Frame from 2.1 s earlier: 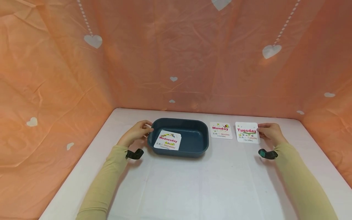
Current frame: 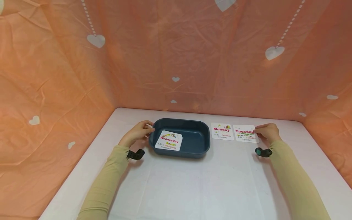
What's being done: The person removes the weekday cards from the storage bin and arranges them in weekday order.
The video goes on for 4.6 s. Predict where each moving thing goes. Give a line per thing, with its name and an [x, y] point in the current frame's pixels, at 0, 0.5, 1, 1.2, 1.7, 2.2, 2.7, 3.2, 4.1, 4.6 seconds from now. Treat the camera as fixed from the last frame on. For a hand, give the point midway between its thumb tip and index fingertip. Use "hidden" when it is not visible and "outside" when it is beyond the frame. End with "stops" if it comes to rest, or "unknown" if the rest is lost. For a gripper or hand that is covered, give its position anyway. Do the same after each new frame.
right hand: [253, 130] [252, 130] [252, 130] [253, 130] [252, 130] [252, 131] [251, 127] [239, 120] [213, 115] [200, 120]

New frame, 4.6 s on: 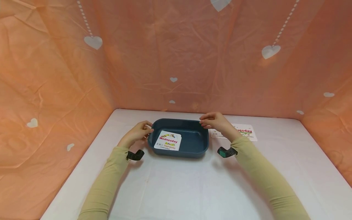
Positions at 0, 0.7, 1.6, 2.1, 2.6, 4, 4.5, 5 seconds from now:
right hand: [199, 120] [187, 127] [179, 129] [177, 130] [175, 132] [178, 132] stops

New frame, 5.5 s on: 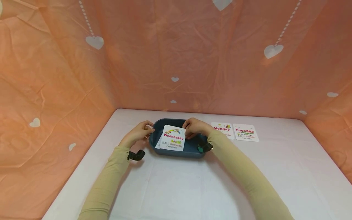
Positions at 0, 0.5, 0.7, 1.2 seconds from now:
white Wednesday card: [173, 138] [176, 135] [178, 133] [182, 126]
right hand: [182, 133] [183, 129] [185, 127] [191, 119]

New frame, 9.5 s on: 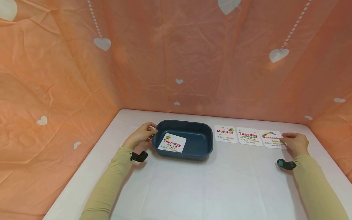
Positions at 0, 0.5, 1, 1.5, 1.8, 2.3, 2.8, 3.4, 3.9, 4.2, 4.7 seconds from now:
right hand: [280, 137] [283, 132] [271, 125] [253, 117] [237, 117] [213, 115] [196, 119] [185, 126] [179, 127] stops

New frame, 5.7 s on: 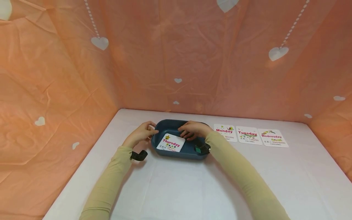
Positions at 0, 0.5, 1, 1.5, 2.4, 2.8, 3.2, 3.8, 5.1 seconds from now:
white Thursday card: [171, 143] [171, 142] [171, 141] [173, 140] [174, 137] [175, 136] [178, 132] [186, 125] [232, 137]
right hand: [176, 130] [178, 134] [178, 136] [180, 135] [182, 130] [182, 128] [185, 124] [196, 119] [240, 128]

